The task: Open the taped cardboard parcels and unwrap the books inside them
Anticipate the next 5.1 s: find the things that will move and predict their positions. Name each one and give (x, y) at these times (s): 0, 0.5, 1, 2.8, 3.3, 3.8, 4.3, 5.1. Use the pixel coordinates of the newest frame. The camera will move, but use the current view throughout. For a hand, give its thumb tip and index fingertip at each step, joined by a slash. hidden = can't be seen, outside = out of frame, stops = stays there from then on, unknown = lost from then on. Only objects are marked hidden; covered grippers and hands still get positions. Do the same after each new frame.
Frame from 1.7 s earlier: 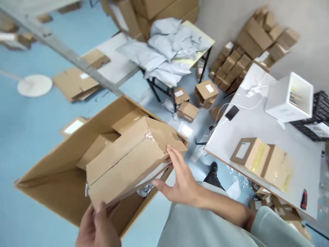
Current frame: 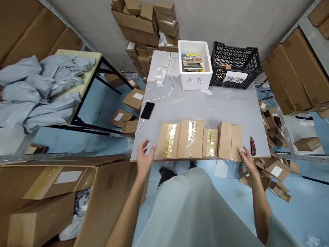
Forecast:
cardboard parcel with yellow tape and side label: (169, 141) (177, 127) (185, 114) (185, 114) (185, 114) (185, 114) (185, 114) (183, 111)
cardboard parcel with clear tape: (191, 139) (198, 125) (204, 113) (204, 113) (204, 113) (204, 113) (204, 113) (203, 109)
small cardboard parcel with yellow tape: (210, 143) (216, 130) (220, 116) (220, 116) (220, 116) (220, 116) (220, 116) (220, 113)
tall cardboard parcel: (230, 141) (232, 127) (236, 113) (236, 113) (236, 113) (236, 113) (236, 113) (237, 111)
long taped cardboard parcel: (40, 220) (40, 220) (40, 220) outside (34, 207) (177, 148) (190, 148) (191, 146)
left hand: (160, 145)/(155, 141) (177, 141)/(165, 134) (173, 142)/(171, 139) outside outside (174, 174)/(171, 171) (175, 160)/(173, 153) (183, 121)/(175, 118)
right hand: (239, 148)/(242, 146) (237, 139)/(239, 138) (231, 123)/(241, 122) unknown

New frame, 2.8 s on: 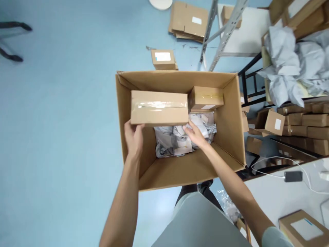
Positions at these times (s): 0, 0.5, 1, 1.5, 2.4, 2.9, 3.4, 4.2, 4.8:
cardboard parcel with yellow tape and side label: (303, 230) (303, 230) (303, 230) (303, 230) (311, 233) (320, 238) outside stops
cardboard parcel with clear tape: (325, 213) (325, 213) (325, 213) (325, 213) outside outside outside stops
long taped cardboard parcel: (159, 108) (291, 216) outside outside outside outside outside (284, 243) outside
left hand: (143, 124)/(137, 119) (238, 225)/(232, 195) outside outside (306, 244)/(297, 218) outside/(307, 233) outside/(324, 245) outside/(285, 222) outside/(293, 246)

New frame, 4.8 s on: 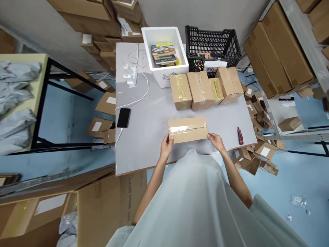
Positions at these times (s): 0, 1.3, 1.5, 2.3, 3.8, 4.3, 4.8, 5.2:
long taped cardboard parcel: (188, 130) (187, 130) (188, 130) (183, 131) (183, 134) (187, 140) (184, 139) (190, 136)
right hand: (208, 135)/(206, 134) (205, 130)/(206, 125) (207, 135)/(206, 132) (200, 132)/(200, 130) (198, 138)/(200, 128) (197, 129)/(202, 120) (200, 138)/(202, 129) (209, 135)/(209, 128)

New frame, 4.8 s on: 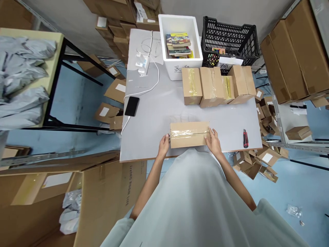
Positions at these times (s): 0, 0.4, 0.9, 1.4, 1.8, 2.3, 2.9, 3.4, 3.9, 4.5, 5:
long taped cardboard parcel: (190, 134) (196, 133) (197, 129) (194, 130) (195, 129) (207, 128) (191, 130) (189, 130) (196, 132) (195, 131) (192, 132)
left hand: (168, 134)/(171, 135) (177, 132)/(178, 135) (179, 133)/(178, 131) (181, 134)/(178, 131) (180, 131)/(179, 129) (190, 131)/(189, 132) (173, 135)/(172, 131) unknown
right hand: (206, 136)/(209, 127) (216, 134)/(216, 127) (217, 133)/(215, 129) (212, 129)/(207, 128) (210, 130)/(209, 125) (230, 129)/(229, 126) (211, 131)/(205, 129) (204, 132)/(207, 124) (216, 130)/(216, 124) (211, 133)/(207, 127) (206, 137)/(204, 129)

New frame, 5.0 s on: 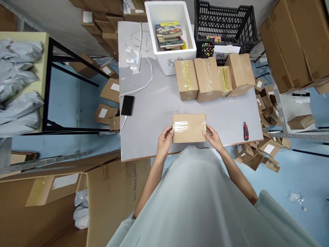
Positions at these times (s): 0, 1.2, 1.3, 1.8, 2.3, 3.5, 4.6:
long taped cardboard parcel: (189, 128) (197, 122) (197, 122) (191, 124) (189, 126) stops
red and black utility knife: (246, 131) (244, 128) (243, 126) (216, 124) (214, 126) (210, 129) (209, 134)
left hand: (173, 130)/(173, 126) (211, 126)/(201, 116) (213, 126)/(203, 116) (202, 130)/(194, 118) (201, 121)/(201, 113) (204, 119)/(206, 116) (205, 120)/(208, 118)
right hand: (203, 133)/(202, 124) (242, 131)/(245, 130) (242, 129)/(244, 128) (213, 127)/(214, 124) (210, 129)/(214, 126) (210, 134)/(211, 127) (210, 146)/(208, 138)

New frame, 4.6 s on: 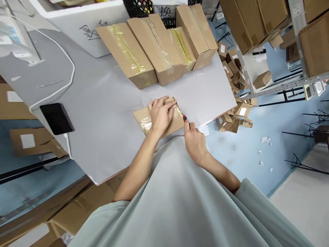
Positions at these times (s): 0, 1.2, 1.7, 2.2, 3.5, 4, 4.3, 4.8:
long taped cardboard parcel: (158, 118) (160, 120) (160, 120) (163, 124) (160, 119) (175, 105) (170, 114) (152, 121)
red and black utility knife: (185, 119) (146, 134) (138, 134) (148, 145) (194, 104) (202, 98) (195, 102) (179, 110)
left hand: (175, 105)/(178, 102) (136, 117)/(133, 114) (135, 119)/(134, 115) (136, 123)/(138, 118) (186, 126)/(179, 95) (188, 123)/(171, 84) (171, 134)/(149, 104) (135, 135)/(130, 126)
right hand: (190, 131)/(186, 124) (151, 141)/(147, 130) (148, 147)/(143, 135) (157, 161)/(153, 148) (192, 107)/(195, 108) (197, 99)/(200, 103) (190, 105)/(195, 107) (177, 114)/(182, 113)

